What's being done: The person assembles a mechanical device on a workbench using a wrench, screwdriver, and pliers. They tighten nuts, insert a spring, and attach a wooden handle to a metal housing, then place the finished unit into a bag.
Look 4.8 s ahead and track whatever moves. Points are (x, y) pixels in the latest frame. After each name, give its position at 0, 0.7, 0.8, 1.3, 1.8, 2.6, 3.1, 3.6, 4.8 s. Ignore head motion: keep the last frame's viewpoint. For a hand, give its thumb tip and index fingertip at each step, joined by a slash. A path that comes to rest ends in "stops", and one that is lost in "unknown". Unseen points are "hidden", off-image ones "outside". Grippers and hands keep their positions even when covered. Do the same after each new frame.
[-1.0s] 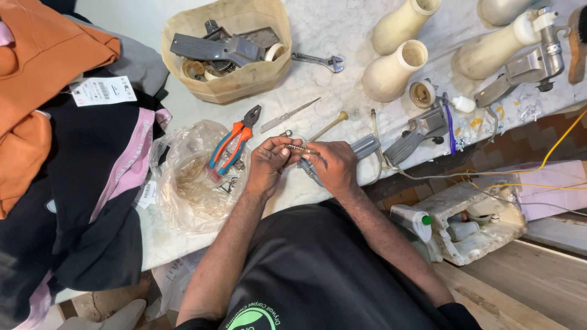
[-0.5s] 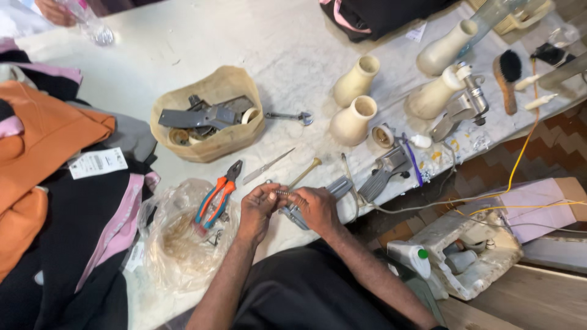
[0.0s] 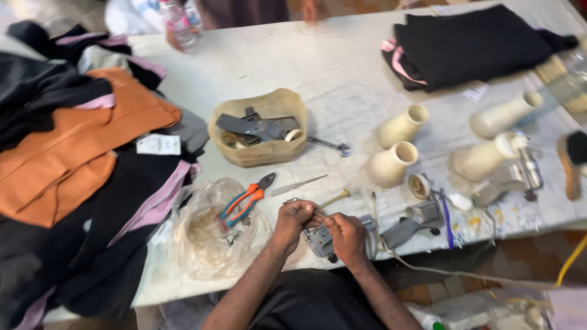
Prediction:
small metal coil spring: (319, 215) (335, 214) (339, 216) (343, 182) (334, 181) (338, 179) stops
small metal nozzle fitting: (291, 201) (291, 201) (291, 201) (291, 201) (306, 201) (329, 202) (376, 218) (424, 238) hidden
left hand: (313, 203)/(318, 205) (328, 205)/(329, 206) (331, 208)/(332, 207) (273, 205)/(270, 198) (294, 207)/(299, 201) (318, 205)/(324, 199) (359, 217)/(368, 215) (402, 235)/(411, 238) (353, 303)/(354, 301)
right hand: (329, 217)/(329, 222) (346, 216)/(346, 225) (348, 218)/(348, 228) (349, 187)/(353, 189) (334, 184)/(341, 177) (396, 293)/(392, 291) (422, 289)/(417, 288) (491, 260)/(481, 252) (376, 271)/(372, 268)

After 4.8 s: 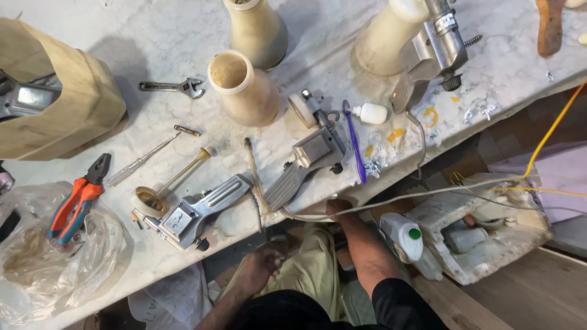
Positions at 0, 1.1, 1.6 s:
white cloth: hidden (312, 227) (297, 231)
left hand: (282, 257)/(286, 254) (309, 232)/(308, 218) (305, 226)/(307, 239)
right hand: (318, 208)/(317, 204) (309, 208)/(304, 218) (302, 224)/(301, 222)

